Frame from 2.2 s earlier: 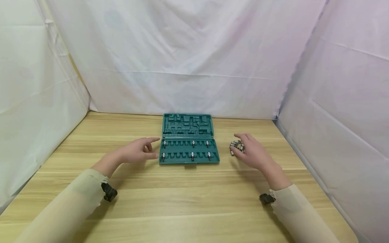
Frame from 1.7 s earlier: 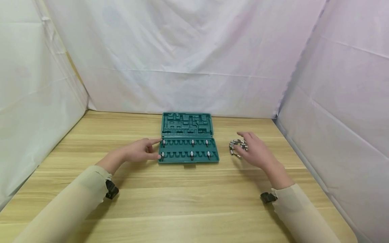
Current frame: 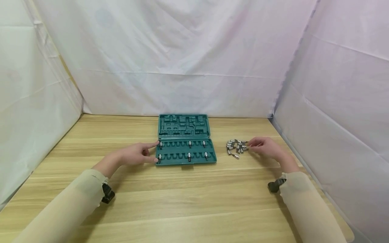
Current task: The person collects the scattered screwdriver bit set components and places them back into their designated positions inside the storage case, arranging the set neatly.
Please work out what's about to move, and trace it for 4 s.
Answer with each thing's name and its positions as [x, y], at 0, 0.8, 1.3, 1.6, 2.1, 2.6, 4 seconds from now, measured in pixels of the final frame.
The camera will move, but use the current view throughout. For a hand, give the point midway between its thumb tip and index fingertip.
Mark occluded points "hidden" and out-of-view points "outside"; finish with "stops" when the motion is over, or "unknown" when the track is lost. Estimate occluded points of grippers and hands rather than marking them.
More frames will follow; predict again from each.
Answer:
silver screwdriver bit socket: [246, 149] [247, 150] [248, 151] [248, 146] [238, 141] [231, 138] [194, 136]
right hand: [249, 148] [249, 151] [251, 153] [250, 147] [241, 142] [232, 138] [195, 136]

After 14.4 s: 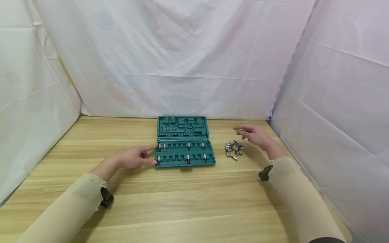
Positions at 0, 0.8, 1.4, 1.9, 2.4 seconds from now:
silver screwdriver bit socket: [238, 132] [216, 135] [187, 134] stops
right hand: [238, 130] [217, 131] [198, 136] [191, 133] [186, 134]

